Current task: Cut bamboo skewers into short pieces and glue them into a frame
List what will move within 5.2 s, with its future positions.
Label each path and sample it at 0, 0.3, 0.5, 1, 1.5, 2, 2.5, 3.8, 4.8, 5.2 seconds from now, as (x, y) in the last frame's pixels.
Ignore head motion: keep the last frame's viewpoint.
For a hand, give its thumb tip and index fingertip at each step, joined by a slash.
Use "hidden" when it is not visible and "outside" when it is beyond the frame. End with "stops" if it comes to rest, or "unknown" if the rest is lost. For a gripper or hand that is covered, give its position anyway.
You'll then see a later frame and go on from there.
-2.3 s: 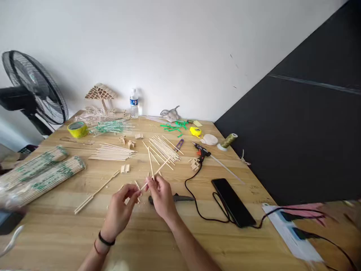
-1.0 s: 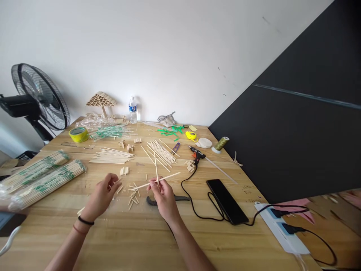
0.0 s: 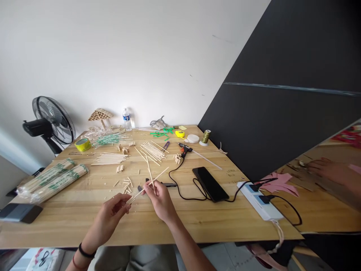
black and silver cutters: (150, 186) (150, 186) (150, 186) (150, 186) (150, 186) (142, 180) (120, 181) (131, 177) (134, 188) (134, 186)
long bamboo skewer: (148, 185) (156, 180) (161, 175) (123, 157) (120, 157) (125, 158) (134, 164) (142, 160) (139, 167) (132, 164)
bamboo skewer: (150, 171) (159, 170) (163, 164) (139, 163) (139, 155) stops
short bamboo piece: (129, 201) (139, 191) (145, 182) (113, 167) (109, 165) (111, 168) (113, 173) (113, 171) stops
left hand: (130, 203)/(131, 199) (140, 194)/(139, 193) (144, 185)/(142, 187) (115, 171)/(113, 174) (112, 168)/(112, 172) (113, 170)/(114, 174) (111, 176)/(114, 178) (114, 170)/(115, 174) (130, 172)/(129, 180) (125, 166)/(128, 169)
right hand: (144, 184)/(144, 188) (153, 179)/(151, 184) (158, 174)/(155, 181) (152, 171)/(146, 169) (164, 210)/(164, 184) (144, 185)/(142, 178) (128, 187)/(124, 174) (132, 181)/(135, 183) (131, 189)/(132, 192) (134, 190)/(137, 195)

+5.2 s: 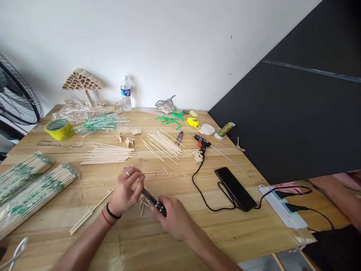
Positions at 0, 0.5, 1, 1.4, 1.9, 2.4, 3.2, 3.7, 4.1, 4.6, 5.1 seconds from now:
black and silver cutters: (153, 201) (165, 181) (164, 176) (167, 173) (165, 175) (158, 185) (136, 193) (136, 185) (146, 187) (152, 204) (155, 198)
long bamboo skewer: (151, 172) (153, 187) (149, 187) (151, 182) (150, 185) (137, 164) (148, 172) (143, 165) (150, 166) (152, 172) (148, 163)
short bamboo piece: (120, 183) (120, 183) (120, 185) (144, 191) (143, 193) (125, 184) (128, 190) (125, 194) (119, 179) stops
left hand: (142, 177)/(145, 180) (145, 206)/(154, 207) (120, 185)/(117, 187) (145, 193)/(141, 194) (145, 197)/(143, 192) (125, 185)/(125, 187) (127, 194)/(128, 192) (127, 185)/(127, 188) (117, 176)/(115, 170) (147, 187)/(147, 196) (146, 179)/(150, 183)
right hand: (153, 206)/(158, 211) (153, 180)/(152, 187) (153, 176)/(153, 179) (155, 175)/(157, 177) (152, 179)/(153, 183) (155, 188)/(151, 179) (147, 195)/(139, 182) (144, 193)/(144, 188) (151, 194)/(153, 194) (150, 206)/(149, 206) (158, 202)/(158, 202)

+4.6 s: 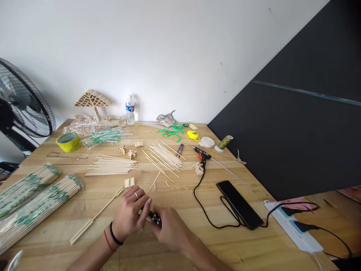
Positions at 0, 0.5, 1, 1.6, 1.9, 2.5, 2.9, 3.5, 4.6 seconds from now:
black and silver cutters: (153, 218) (157, 211) (162, 188) (168, 183) (171, 183) (167, 188) (165, 192) (147, 210) (150, 198)
long bamboo skewer: (153, 184) (150, 174) (152, 189) (155, 195) (155, 189) (150, 196) (149, 187) (157, 195) (157, 180)
short bamboo piece: (120, 192) (120, 192) (120, 192) (120, 192) (122, 193) (144, 202) (139, 198) (139, 205) (120, 186)
left hand: (149, 199)/(149, 208) (148, 191)/(152, 195) (146, 205)/(155, 206) (121, 185)/(121, 187) (124, 193)/(120, 195) (146, 204)/(144, 203) (140, 197)/(137, 201) (135, 211)/(136, 211) (119, 183)/(119, 186)
right hand: (152, 220)/(150, 220) (160, 216)/(160, 216) (153, 193)/(153, 197) (157, 185)/(156, 192) (158, 185)/(158, 187) (152, 193)/(151, 196) (153, 195)/(151, 195) (154, 209)/(144, 195) (153, 204)/(157, 204)

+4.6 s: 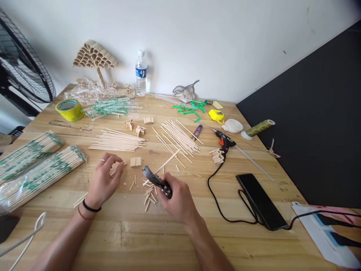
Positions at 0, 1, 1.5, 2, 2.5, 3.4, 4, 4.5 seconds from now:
black and silver cutters: (156, 181) (138, 200) (148, 185) (175, 173) (182, 171) (190, 172) (186, 174) (171, 180)
long bamboo skewer: (166, 163) (141, 171) (130, 156) (157, 188) (159, 176) (155, 178) (155, 180) (147, 169)
short bamboo piece: (124, 165) (120, 160) (120, 160) (120, 160) (120, 160) (140, 185) (141, 184) (135, 175)
left hand: (122, 162)/(122, 165) (134, 187)/(142, 190) (132, 170)/(137, 174) (152, 202)/(148, 214) (117, 174)/(109, 173) (135, 186)/(132, 190) (142, 186)/(143, 182) (134, 179)/(134, 182)
right hand: (159, 188)/(163, 188) (140, 207)/(142, 200) (155, 192)/(158, 192) (160, 176)/(159, 182) (166, 172)/(165, 173) (171, 173)/(169, 172) (166, 175)/(163, 175) (169, 180)/(165, 170)

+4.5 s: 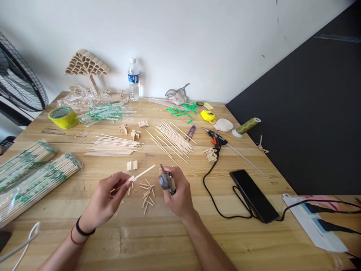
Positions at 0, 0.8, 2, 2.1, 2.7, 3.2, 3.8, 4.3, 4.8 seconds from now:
black and silver cutters: (167, 181) (146, 196) (146, 190) (140, 192) (141, 208) (141, 194) (173, 181) (176, 179) (178, 178)
long bamboo skewer: (143, 172) (155, 187) (148, 177) (144, 179) (137, 187) (122, 165) (149, 190) (151, 188) (152, 187)
short bamboo piece: (132, 179) (137, 191) (120, 166) (120, 165) (120, 165) (120, 165) (120, 165) (120, 165) (128, 176)
left hand: (131, 183)/(132, 187) (133, 195)/(139, 194) (117, 169)/(121, 167) (118, 178)/(131, 171) (128, 198)/(136, 206) (119, 179)/(128, 178) (122, 183)/(132, 184) (118, 168)/(114, 164) (127, 179)/(124, 179)
right hand: (166, 182)/(161, 173) (153, 192)/(147, 181) (153, 196)/(154, 195) (151, 201)/(151, 198) (143, 213)/(144, 211) (150, 203)/(150, 199) (154, 183)/(153, 190) (159, 181)/(157, 186) (160, 180)/(158, 184)

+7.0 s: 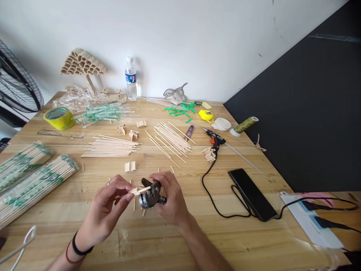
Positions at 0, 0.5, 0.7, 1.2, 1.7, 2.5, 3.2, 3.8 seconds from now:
black and silver cutters: (151, 195) (144, 198) (145, 196) (145, 196) (145, 193) (147, 191) (138, 200) (139, 209)
long bamboo skewer: (143, 190) (147, 192) (146, 191) (148, 192) (147, 188) (148, 184) hidden hidden
short bamboo piece: (134, 191) (135, 193) (135, 193) hidden hidden (106, 166) (108, 170) (108, 170)
left hand: (129, 194)/(135, 193) (131, 197)/(140, 192) (131, 196)/(141, 192) (131, 197)/(141, 193) (132, 196)/(139, 193) (108, 165)/(105, 164) (127, 203)/(141, 190) (133, 199)/(140, 204)
right hand: (154, 194)/(149, 180) (149, 194)/(145, 179) (148, 193)/(145, 179) (148, 194)/(144, 180) (153, 197)/(152, 195) (153, 198)/(154, 197) (144, 207)/(144, 205) (139, 213)/(140, 212)

